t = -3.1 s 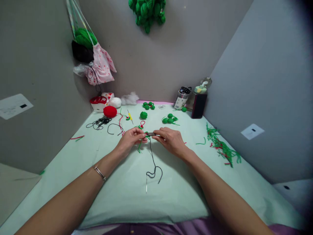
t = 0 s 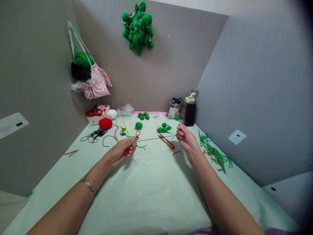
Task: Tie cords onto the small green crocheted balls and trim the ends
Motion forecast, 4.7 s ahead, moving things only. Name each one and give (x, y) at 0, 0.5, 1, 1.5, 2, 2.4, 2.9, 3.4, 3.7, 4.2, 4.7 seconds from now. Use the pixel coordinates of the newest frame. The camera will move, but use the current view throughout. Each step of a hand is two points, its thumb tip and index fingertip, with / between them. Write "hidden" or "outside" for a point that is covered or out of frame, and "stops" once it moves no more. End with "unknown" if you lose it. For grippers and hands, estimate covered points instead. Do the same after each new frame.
black cord with needle: (156, 138) (135, 145) (147, 146) (148, 136) (147, 135) (152, 139) (173, 136) (173, 132) (169, 136) (155, 150) (152, 156)
small green crocheted ball: (177, 118) (177, 118) (177, 118) (177, 118) (177, 118) (177, 118) (175, 117) (173, 117) (153, 135) (137, 140) (139, 141)
left hand: (137, 139)/(133, 147) (120, 128)/(120, 127) (140, 147)/(143, 150) (137, 140)/(133, 142) (128, 133)/(122, 135) (136, 139)/(133, 138) (145, 147)/(145, 145) (147, 148)/(148, 148) (148, 146)/(148, 145) (137, 137)/(139, 139) (138, 137)/(139, 140)
right hand: (178, 124)/(180, 126) (146, 149)/(145, 152) (154, 142)/(153, 143) (163, 130)/(163, 133) (163, 130)/(165, 133) (168, 131)/(166, 131) (173, 119)/(176, 118) (171, 118)/(174, 118) (152, 136)/(154, 136) (156, 138)/(150, 133) (147, 148)/(146, 152)

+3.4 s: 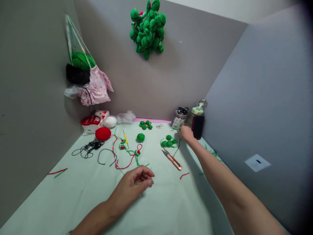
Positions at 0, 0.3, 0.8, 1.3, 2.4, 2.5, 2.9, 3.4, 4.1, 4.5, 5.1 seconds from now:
black cord with needle: (178, 147) (175, 155) (163, 185) (159, 194) (160, 195) (160, 195) (159, 195) (160, 194) (158, 196) stops
small green crocheted ball: (179, 130) (160, 159) (142, 175) (144, 176) (145, 178) (146, 180) (149, 184) (150, 182) (148, 186) (153, 193) (152, 191)
left hand: (154, 182)/(154, 179) (155, 180)/(154, 175) (141, 165)/(143, 166) (142, 165)/(144, 168) (147, 172)/(141, 168) (148, 175)/(142, 170) (153, 179)/(146, 171) (133, 158)/(136, 158) (150, 184)/(150, 172) (155, 192)/(153, 179) (154, 189)/(152, 178)
right hand: (177, 131)/(180, 131) (159, 159)/(161, 158) (166, 169)/(158, 159) (153, 182)/(152, 187) (154, 184)/(153, 189) (154, 183)/(153, 189) (152, 183)/(153, 188) (153, 182)/(153, 186) (155, 186)/(153, 185) (155, 187)/(156, 186) (158, 190)/(154, 187)

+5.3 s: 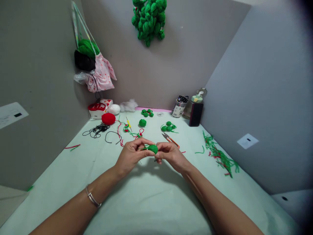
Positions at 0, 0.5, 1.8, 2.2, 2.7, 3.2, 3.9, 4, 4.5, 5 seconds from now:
black cord with needle: (156, 160) (155, 162) (151, 163) (154, 163) (155, 162) (162, 153) (155, 161) (160, 153) (150, 162) (150, 162)
small green crocheted ball: (153, 149) (154, 149) (149, 155) (152, 156) (153, 156) (158, 165) (153, 155) (153, 163) (149, 153) (146, 154)
left hand: (154, 152)/(153, 146) (156, 153)/(153, 148) (152, 158)/(151, 155) (154, 157)/(154, 154) (156, 156)/(156, 155) (160, 163)/(159, 163) (157, 162)/(156, 160) (158, 163)/(156, 161) (152, 154)/(151, 151) (151, 158)/(151, 155)
right hand: (155, 154)/(155, 155) (155, 155)/(156, 155) (152, 154)/(149, 155) (152, 152)/(152, 154) (158, 148)/(158, 150) (170, 133)/(170, 136) (159, 146)/(160, 149) (166, 136)/(166, 139) (155, 155)/(154, 156) (152, 154)/(149, 154)

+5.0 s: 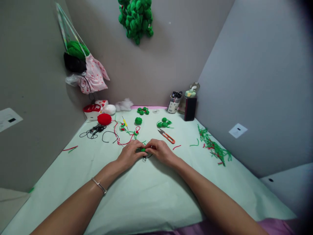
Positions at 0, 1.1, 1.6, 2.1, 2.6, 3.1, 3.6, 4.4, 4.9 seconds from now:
black cord with needle: (146, 157) (145, 152) (145, 155) (147, 158) (147, 157) (146, 151) (148, 155) (146, 155) (152, 148)
small green crocheted ball: (142, 150) (144, 144) (143, 144) (149, 147) (150, 150) (141, 138) (144, 140) (141, 138) (145, 142)
left hand: (147, 154)/(147, 150) (145, 140)/(144, 143) (145, 139)/(143, 144) (151, 147)/(149, 147) (152, 152)/(150, 152) (143, 137)/(142, 138) (145, 140)/(145, 137) (142, 137)/(141, 137) (146, 142)/(148, 140)
right hand: (147, 150)/(145, 150) (145, 147)/(145, 143) (144, 148)/(144, 146) (150, 141)/(150, 143) (154, 138)/(156, 140) (147, 144)/(147, 147) (144, 144)/(147, 149) (142, 146)/(142, 150) (152, 137)/(150, 139)

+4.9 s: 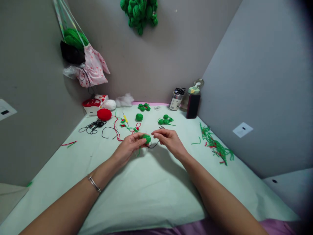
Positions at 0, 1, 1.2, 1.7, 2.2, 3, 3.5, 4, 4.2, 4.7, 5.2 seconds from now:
black cord with needle: (154, 146) (156, 144) (148, 154) (148, 156) (149, 149) (148, 149) (144, 155) (143, 146) (143, 147) (146, 149) (149, 150)
small green crocheted ball: (146, 139) (150, 145) (150, 146) (150, 149) (145, 141) (146, 142) (148, 148) (142, 136) stops
left hand: (147, 139)/(149, 137) (151, 147)/(151, 146) (151, 147)/(151, 146) (152, 148)/(148, 146) (147, 138)/(144, 140) (149, 141)/(145, 139) (152, 147)/(147, 144) (144, 135)/(140, 133) (145, 136)/(142, 132) stops
right hand: (153, 134)/(151, 136) (157, 132)/(158, 136) (151, 141)/(153, 144) (152, 141)/(153, 143) (150, 141)/(152, 142) (152, 141)/(150, 142) (150, 142)/(151, 144) (145, 142)/(146, 140) (144, 144)/(146, 143) (145, 142)/(147, 144) (144, 141)/(146, 145)

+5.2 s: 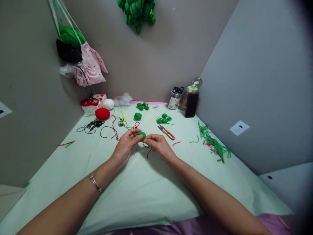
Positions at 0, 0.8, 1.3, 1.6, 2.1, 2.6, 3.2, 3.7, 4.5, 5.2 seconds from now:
black cord with needle: (147, 149) (146, 148) (147, 153) (147, 157) (154, 143) (147, 156) (145, 150) (144, 151) (150, 146) (152, 142)
small green crocheted ball: (142, 136) (142, 136) (148, 143) (148, 147) (148, 149) (149, 147) (144, 138) (132, 128) (137, 133) (139, 133)
left hand: (144, 135)/(142, 131) (142, 134)/(141, 132) (149, 142)/(147, 138) (150, 146)/(147, 141) (150, 148)/(148, 142) (150, 146)/(149, 142) (144, 135)/(144, 134) (133, 127)/(131, 126) (139, 130)/(139, 131) (142, 134)/(139, 130)
right hand: (143, 140)/(145, 144) (142, 142)/(145, 144) (149, 139)/(149, 141) (150, 142)/(150, 145) (161, 127)/(164, 132) (148, 142)/(149, 145) (149, 138)/(150, 138) (142, 144)/(143, 145) (155, 143)/(154, 145) (154, 133)/(156, 132)

